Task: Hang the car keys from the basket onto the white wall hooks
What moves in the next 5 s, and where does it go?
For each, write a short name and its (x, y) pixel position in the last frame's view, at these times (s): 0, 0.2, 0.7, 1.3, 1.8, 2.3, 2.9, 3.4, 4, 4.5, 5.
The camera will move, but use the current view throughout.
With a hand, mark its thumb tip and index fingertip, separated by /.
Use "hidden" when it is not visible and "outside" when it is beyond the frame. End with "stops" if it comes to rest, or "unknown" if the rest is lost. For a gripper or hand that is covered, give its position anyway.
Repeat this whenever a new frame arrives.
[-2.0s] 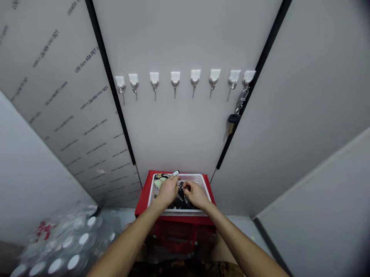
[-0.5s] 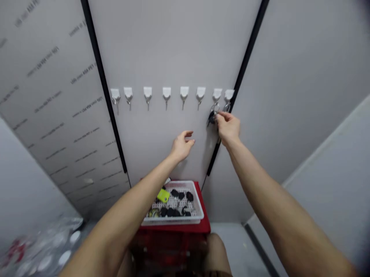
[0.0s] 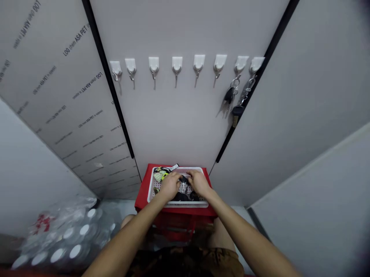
small black key bunch: (183, 183) (184, 181) (181, 177) (191, 141) (215, 79) (214, 89) stops
keys with round black heads: hidden hidden hidden (195, 181) (195, 181) (195, 181) (187, 181) (187, 179) (191, 130) (196, 81) (195, 94)
left hand: (178, 183)/(183, 180) (179, 183)/(183, 181) (183, 182)/(184, 173) (190, 144)/(194, 138) (212, 89)/(215, 79) (186, 159)/(188, 152) (184, 185)/(189, 181) (185, 184)/(187, 176) (194, 134)/(196, 137) (200, 76)/(203, 85) (181, 163)/(183, 158)
right hand: (189, 178)/(185, 174) (187, 179)/(184, 179) (184, 175)/(182, 177) (195, 138)/(195, 137) (224, 71)/(219, 71) (204, 149)/(198, 145) (193, 177)/(192, 178) (193, 177)/(191, 179) (198, 123)/(198, 122) (204, 70)/(198, 69) (195, 141)/(189, 137)

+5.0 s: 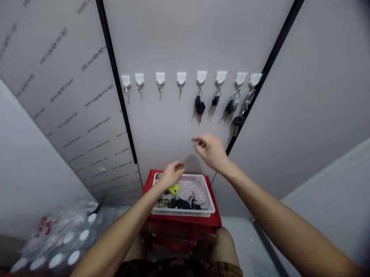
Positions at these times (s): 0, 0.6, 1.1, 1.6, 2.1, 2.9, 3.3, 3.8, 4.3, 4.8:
black-headed key bunch: (182, 204) (185, 194) (182, 187) (181, 178) (175, 176) (181, 98) (178, 103) stops
slim black-headed key bunch: hidden hidden hidden hidden hidden hidden (191, 207) (190, 202) (186, 190) (178, 178)
left hand: (183, 171)/(185, 166) (179, 197)/(180, 196) (183, 192)/(183, 188) (177, 182)/(179, 182) (175, 169)/(178, 172) (177, 89)/(177, 86) (170, 117)/(172, 114) (186, 203)/(190, 200) (186, 195)/(188, 190) (177, 183)/(179, 177)
right hand: (197, 149)/(192, 145) (191, 198)/(188, 194) (186, 187)/(187, 187) (184, 176)/(186, 176) (185, 171)/(185, 168) (186, 88)/(181, 87) (187, 114)/(182, 108) (199, 206)/(193, 204) (189, 189)/(189, 191) (181, 177)/(181, 179)

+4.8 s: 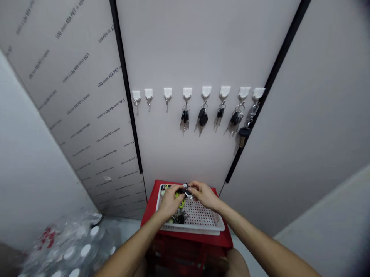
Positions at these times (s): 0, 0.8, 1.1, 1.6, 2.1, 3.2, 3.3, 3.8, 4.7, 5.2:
slim black-headed key bunch: (185, 190) (179, 183) (174, 173) (161, 124) (165, 107) (168, 113) stops
keychain with neon fob and strap: (179, 201) (179, 201) (179, 201) (179, 201) (179, 201) (173, 198) (173, 198) (187, 199) (176, 201) (149, 159)
left hand: (184, 195)/(186, 189) (177, 185)/(176, 183) (172, 167)/(173, 166) (159, 118)/(159, 116) (162, 100)/(161, 98) (164, 200)/(170, 192) (164, 199)/(169, 190) (179, 204)/(184, 188) (181, 189)/(185, 189) (158, 133)/(160, 142)
right hand: (188, 189)/(188, 191) (182, 183)/(180, 179) (177, 169)/(175, 160) (172, 131)/(167, 128) (165, 113)/(163, 102) (178, 207)/(175, 194) (180, 207)/(177, 196) (192, 213)/(186, 199) (175, 177)/(172, 178) (149, 123)/(151, 126)

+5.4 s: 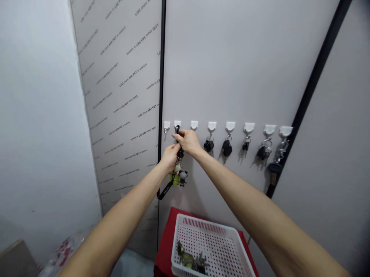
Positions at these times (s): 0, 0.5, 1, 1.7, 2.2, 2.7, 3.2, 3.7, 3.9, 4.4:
keys with green metal charm: (190, 260) (190, 260) (191, 258) (196, 252) (177, 182) (161, 140) (167, 149) stops
left hand: (183, 143)/(181, 149) (179, 156)/(178, 153) (181, 224)/(185, 215) (195, 245)/(196, 249) (179, 168)/(180, 169) (162, 130)/(164, 130) (162, 181)/(162, 178) (214, 170)/(196, 139) (226, 167)/(203, 130) (224, 177)/(203, 141)
right hand: (173, 135)/(176, 141) (173, 146)/(175, 145) (197, 263)/(193, 258) (201, 254)/(198, 256) (181, 187)/(178, 169) (165, 141)/(161, 133) (183, 189)/(179, 182) (228, 174)/(244, 148) (240, 168)/(261, 138) (229, 172)/(243, 144)

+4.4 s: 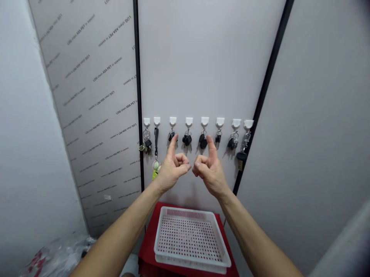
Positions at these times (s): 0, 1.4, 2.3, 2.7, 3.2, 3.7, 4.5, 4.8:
black-headed key bunch: (187, 140) (187, 140) (187, 140) (187, 140) (187, 140) (187, 139) (199, 198) (206, 224)
slim black-headed key bunch: (172, 137) (172, 137) (172, 137) (172, 137) (172, 137) (172, 137) (171, 131) (177, 121)
keychain with neon fob and strap: (156, 164) (156, 164) (157, 168) (152, 148) (174, 219) (189, 227) stops
keys with green metal charm: (146, 145) (147, 141) (155, 158) (148, 148) (159, 195) (169, 236) stops
left hand: (192, 165)/(176, 135) (149, 139)/(146, 139) (160, 144)/(160, 146) (156, 125)/(155, 126) (175, 196)/(178, 200) unknown
right hand: (197, 161)/(210, 136) (188, 199)/(186, 190) (197, 206)/(196, 198) (198, 207)/(197, 200) (198, 186)/(195, 180) (187, 144)/(187, 136) (204, 201)/(197, 196) (212, 232)/(201, 224)

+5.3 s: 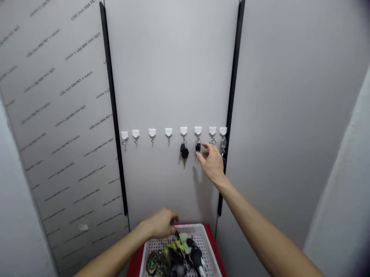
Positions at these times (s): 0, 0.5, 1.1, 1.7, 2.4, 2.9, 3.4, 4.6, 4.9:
black key with metal clip chain: (224, 154) (224, 154) (224, 154) (228, 139) hidden hidden hidden hidden hidden
black keys on large ring: (211, 150) (211, 150) (211, 150) (221, 127) hidden hidden hidden hidden hidden
small black key bunch: (198, 147) (205, 130) hidden hidden hidden hidden hidden hidden hidden
keys with round black heads: (184, 152) (187, 142) (192, 225) hidden hidden hidden hidden hidden hidden
left hand: (173, 223)/(179, 220) (184, 141)/(186, 142) (188, 204)/(190, 203) (224, 135)/(224, 136) (184, 236)/(188, 229) unknown
right hand: (198, 154)/(200, 146) (203, 135)/(202, 129) (207, 210)/(202, 207) (235, 136)/(234, 132) (191, 234)/(187, 233) (188, 243)/(185, 243) unknown

